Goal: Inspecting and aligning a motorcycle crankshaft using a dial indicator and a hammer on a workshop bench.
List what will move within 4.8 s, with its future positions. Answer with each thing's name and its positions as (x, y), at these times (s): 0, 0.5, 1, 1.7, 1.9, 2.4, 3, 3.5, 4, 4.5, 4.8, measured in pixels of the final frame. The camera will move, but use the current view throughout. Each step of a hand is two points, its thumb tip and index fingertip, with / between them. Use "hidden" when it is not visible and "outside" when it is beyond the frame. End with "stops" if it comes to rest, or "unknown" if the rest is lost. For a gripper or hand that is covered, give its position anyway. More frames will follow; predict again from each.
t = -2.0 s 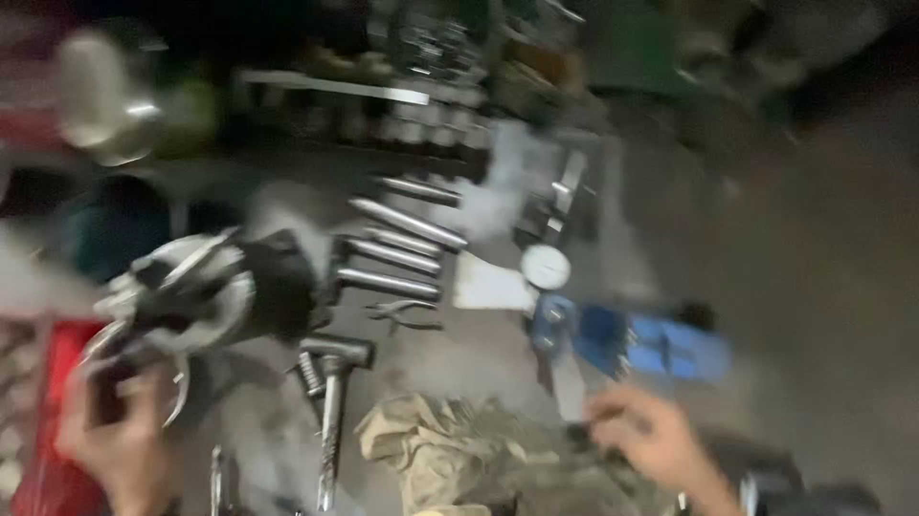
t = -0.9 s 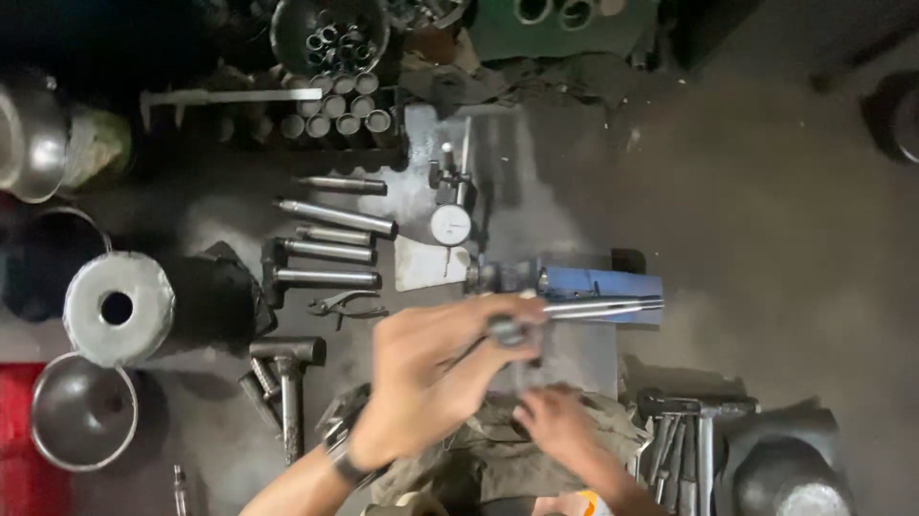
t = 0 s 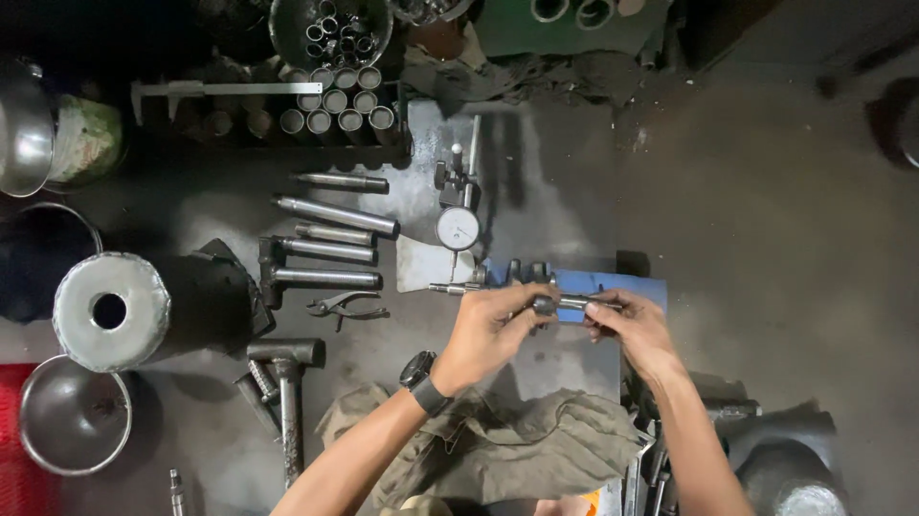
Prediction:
left hand: (538, 313)/(552, 294) (513, 408)/(540, 387) (469, 315)/(468, 298) (478, 294)/(484, 281) (478, 293)/(485, 280) (476, 293)/(483, 278) (475, 302)/(483, 287) stops
right hand: (594, 306)/(591, 304) (594, 326)/(594, 310) (579, 324)/(573, 323) (605, 292)/(618, 289) (615, 310)/(625, 289) (575, 311)/(577, 278) (543, 332)/(535, 274) (540, 337)/(539, 266) (537, 329)/(533, 273) (538, 327)/(530, 279) (582, 287)/(589, 274)

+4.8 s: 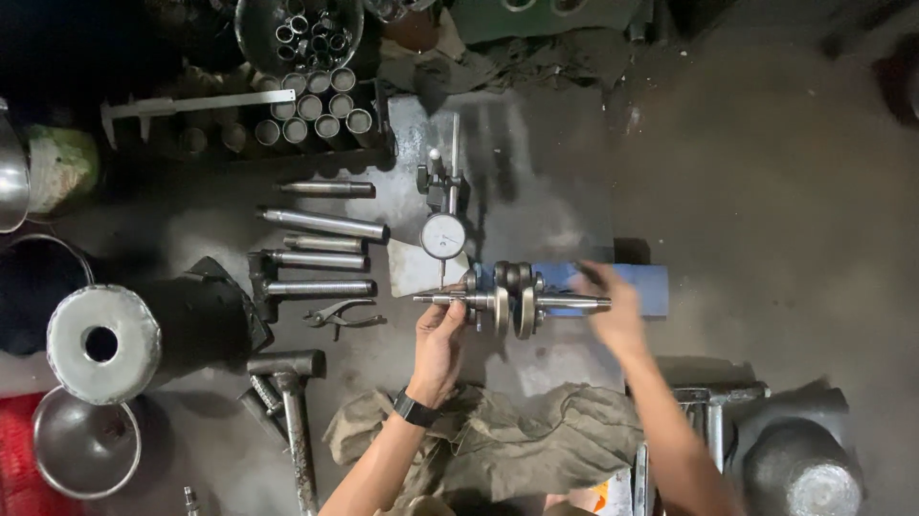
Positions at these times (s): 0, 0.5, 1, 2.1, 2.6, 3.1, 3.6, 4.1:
left hand: (458, 304)/(467, 285) (463, 306)/(462, 282) (478, 322)/(473, 300) stops
right hand: (574, 279)/(582, 264) (580, 296)/(574, 305) (588, 291)/(575, 296) (591, 303)/(585, 305) (604, 291)/(587, 314) (563, 327)/(576, 277) (523, 317)/(520, 268) (530, 311)/(526, 279)

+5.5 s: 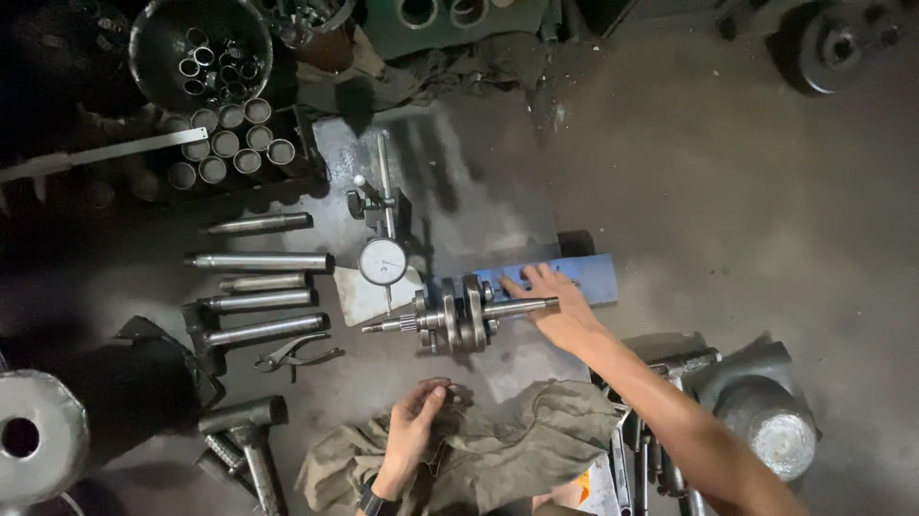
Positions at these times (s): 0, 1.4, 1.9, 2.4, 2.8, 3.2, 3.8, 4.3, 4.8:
left hand: (439, 391)/(450, 384) (364, 295)/(349, 268) (396, 253)/(376, 193) (405, 254)/(383, 200) (405, 251)/(385, 202) (405, 253)/(385, 200) (402, 255)/(384, 202) (418, 336)/(405, 304) (452, 360)/(434, 322)
right hand: (529, 305)/(506, 276) (570, 325)/(569, 291) (591, 301)/(600, 293) (601, 301)/(603, 301) (587, 302)/(582, 320) (575, 311)/(574, 325) (577, 310)/(569, 321) (573, 316)/(568, 317) (564, 310)/(561, 321)

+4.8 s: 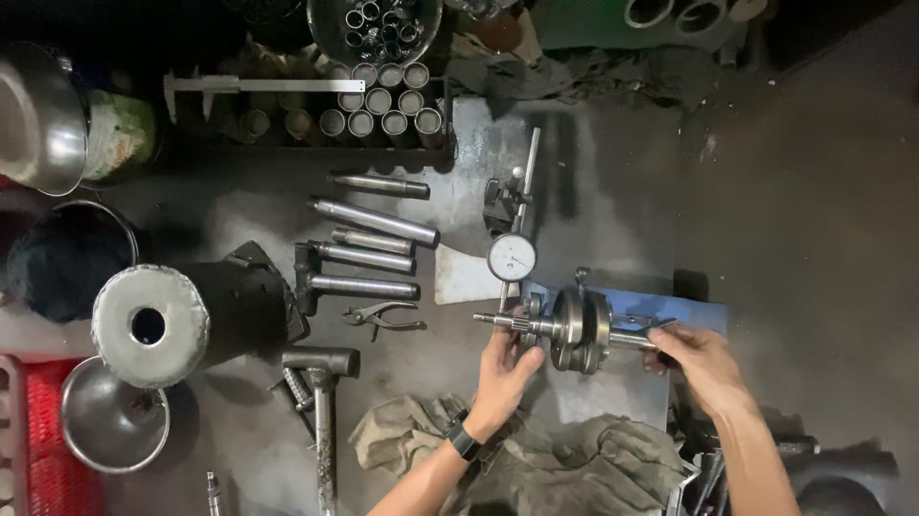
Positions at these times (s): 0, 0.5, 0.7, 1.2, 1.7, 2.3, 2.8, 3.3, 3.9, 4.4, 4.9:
steel motorcycle crankshaft with connecting rod: (579, 331) (581, 333) (581, 332) (579, 331) (575, 333) (668, 384) (830, 475) outside (811, 490) (591, 307) (587, 303)
left hand: (538, 352)/(523, 308) (540, 351)/(525, 309) (539, 351)/(525, 309) (538, 349)/(523, 308) (512, 334)/(512, 325) (702, 347)/(711, 344) (806, 481)/(833, 431) (767, 491)/(796, 455) (734, 439)/(747, 404) (512, 306)/(518, 298) (515, 301)/(520, 299)
right hand: (657, 334)/(648, 344) (656, 337)/(648, 348) (652, 342)/(645, 347) (657, 338)/(645, 321) (654, 343)/(651, 329) (680, 431)/(712, 334) (846, 485)/(834, 487) outside outside/(868, 447) (648, 335)/(649, 309) (638, 321)/(638, 302)

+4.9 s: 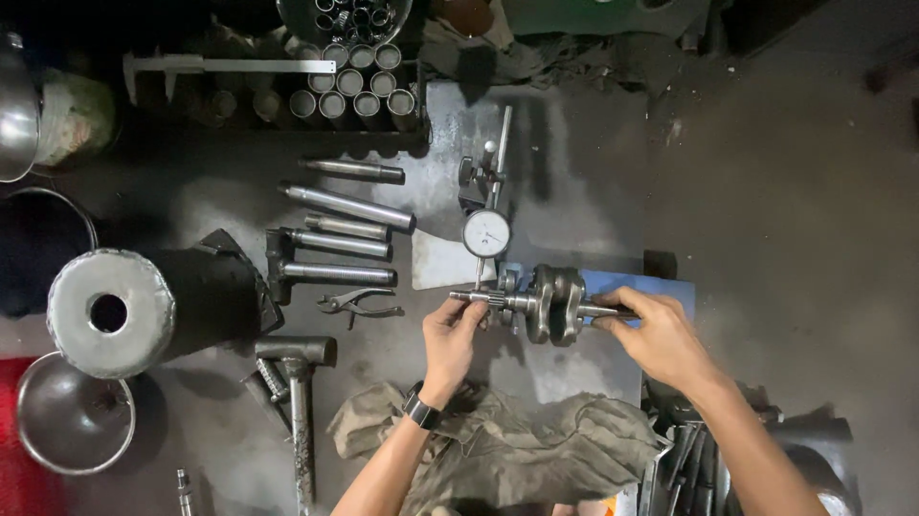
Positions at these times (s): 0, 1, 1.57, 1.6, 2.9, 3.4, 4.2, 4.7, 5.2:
steel motorcycle crankshaft with connecting rod: (553, 305) (547, 310) (549, 309) (549, 309) (547, 307) (541, 317) (711, 395) outside outside
left hand: (481, 306)/(486, 303) (511, 332)/(502, 305) (510, 329)/(506, 311) (510, 329)/(506, 310) (509, 329)/(503, 310) (457, 307)/(473, 309) (873, 472)/(898, 418) (715, 445)/(738, 404) (749, 465)/(771, 424)
right hand: (601, 322)/(601, 303) (625, 319)/(619, 322) (635, 304)/(620, 317) (633, 306)/(621, 319) (628, 309)/(614, 310) (634, 339)/(636, 350) (760, 435)/(727, 377) outside outside

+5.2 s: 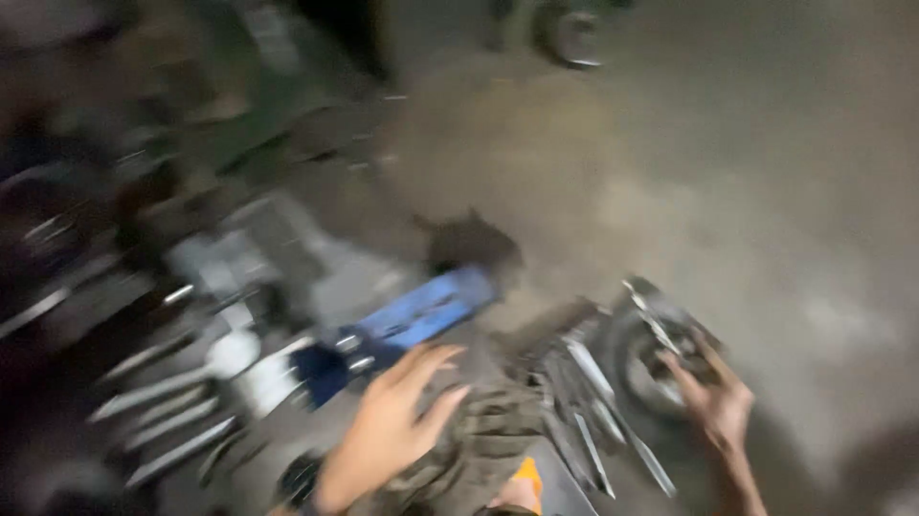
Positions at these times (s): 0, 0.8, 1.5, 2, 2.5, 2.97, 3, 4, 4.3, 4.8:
steel motorcycle crankshaft with connecting rod: (678, 351) (341, 380) (350, 375) (375, 369) stops
left hand: (461, 394)/(457, 353) (285, 426)/(293, 420) (315, 419)/(302, 396) (336, 414)/(313, 388) (334, 414)/(317, 389) (330, 416)/(314, 389) (331, 416)/(316, 391) (329, 417)/(319, 394) (336, 415)/(332, 398) (324, 418)/(320, 394)
right hand: (668, 366)/(695, 340) (378, 374)/(371, 355) (385, 367)/(377, 336) (442, 318)/(450, 334) (438, 336)/(437, 330) (442, 320)/(450, 339) (440, 323)/(449, 339) (435, 322)/(434, 332) (434, 317)/(437, 337) (436, 319)/(441, 339)

